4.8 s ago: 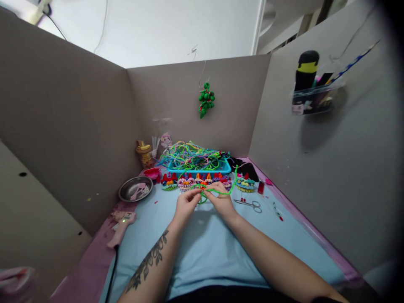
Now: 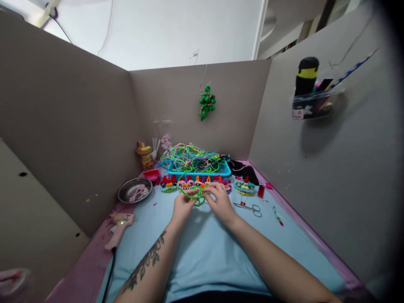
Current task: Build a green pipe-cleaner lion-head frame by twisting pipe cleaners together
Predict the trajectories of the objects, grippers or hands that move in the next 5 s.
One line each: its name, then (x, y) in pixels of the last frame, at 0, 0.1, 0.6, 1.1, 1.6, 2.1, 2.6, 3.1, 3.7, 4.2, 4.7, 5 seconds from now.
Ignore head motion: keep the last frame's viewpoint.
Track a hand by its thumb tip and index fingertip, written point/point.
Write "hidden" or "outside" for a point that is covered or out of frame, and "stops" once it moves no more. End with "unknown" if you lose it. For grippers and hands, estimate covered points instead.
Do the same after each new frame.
right hand: (205, 193)/(203, 191) (205, 193)/(203, 190) (208, 194)/(204, 193) (207, 194)/(203, 196) (208, 195)/(203, 195) (209, 194)/(204, 192) (205, 197)/(205, 198) (201, 197)/(201, 196) (206, 195)/(202, 191) (203, 197)/(200, 197) stops

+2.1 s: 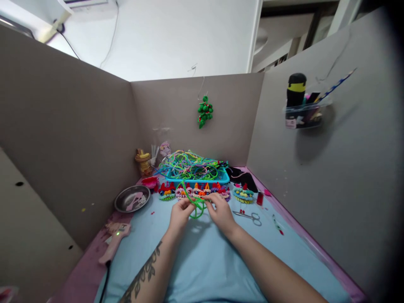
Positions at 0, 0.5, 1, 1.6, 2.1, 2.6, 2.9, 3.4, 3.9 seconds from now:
right hand: (208, 202)/(203, 200) (203, 205)/(204, 206) (200, 205)/(200, 205) (205, 203)/(200, 199) (201, 205)/(199, 205) (202, 206)/(200, 208) (202, 205)/(200, 207) (202, 206)/(201, 205) (200, 208)/(201, 211)

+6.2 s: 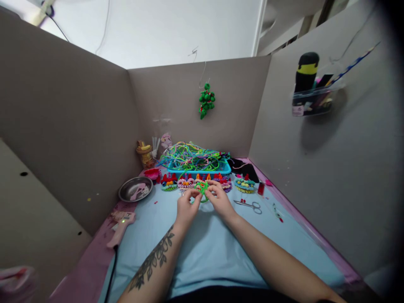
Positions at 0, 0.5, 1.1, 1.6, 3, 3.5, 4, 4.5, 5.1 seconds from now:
left hand: (200, 196)/(200, 195) (202, 195)/(198, 194) (202, 195)/(197, 193) (203, 196)/(197, 194) (201, 194)/(196, 193) (200, 193)/(193, 192) (200, 194)/(192, 190) (198, 193)/(190, 188) (200, 195)/(192, 191)
right hand: (206, 191)/(207, 194) (205, 192)/(205, 195) (205, 193)/(206, 196) (205, 194)/(205, 197) (204, 194)/(205, 198) (204, 193)/(204, 196) (210, 189)/(208, 187) (206, 193)/(203, 189) (226, 178)/(223, 175)

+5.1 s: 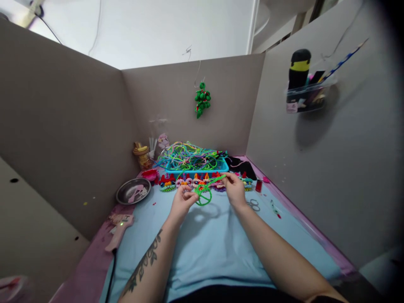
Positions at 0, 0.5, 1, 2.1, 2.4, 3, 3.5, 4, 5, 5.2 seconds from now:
green pipe-cleaner frame: (203, 194) (201, 194) (204, 195) (198, 189) (193, 190) (197, 193) stops
left hand: (198, 195)/(190, 191) (198, 195)/(189, 191) (201, 197)/(193, 193) (198, 194)/(193, 194) (191, 191)/(185, 191) (199, 195)/(191, 194) stops
right hand: (223, 177)/(221, 175) (217, 181)/(216, 182) (208, 188)/(209, 186) (198, 202)/(194, 202) (197, 222)/(188, 225) (205, 192)/(201, 191) (206, 193)/(204, 189) (195, 218)/(188, 220) (204, 193)/(200, 194) (204, 193)/(199, 192)

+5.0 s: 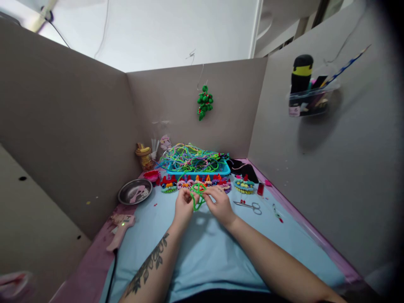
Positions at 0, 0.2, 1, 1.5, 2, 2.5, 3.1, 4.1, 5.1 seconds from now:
green pipe-cleaner frame: (198, 194) (198, 192) (200, 192) (200, 192) (194, 191) (186, 191) (194, 189) (202, 195) (200, 191)
left hand: (199, 196)/(191, 196) (198, 195)/(191, 195) (199, 196)/(193, 193) (199, 196)/(193, 194) (192, 191)/(185, 190) (188, 191)/(182, 192) (190, 190)/(184, 189) (203, 198)/(196, 194) (200, 196)/(193, 194)
right hand: (205, 195)/(202, 195) (205, 195)/(201, 194) (203, 195)/(201, 195) (203, 195)/(200, 197) (200, 208)/(194, 209) (205, 212)/(196, 213) (202, 200)/(203, 183) (204, 194)/(207, 198) (204, 197)/(205, 200)

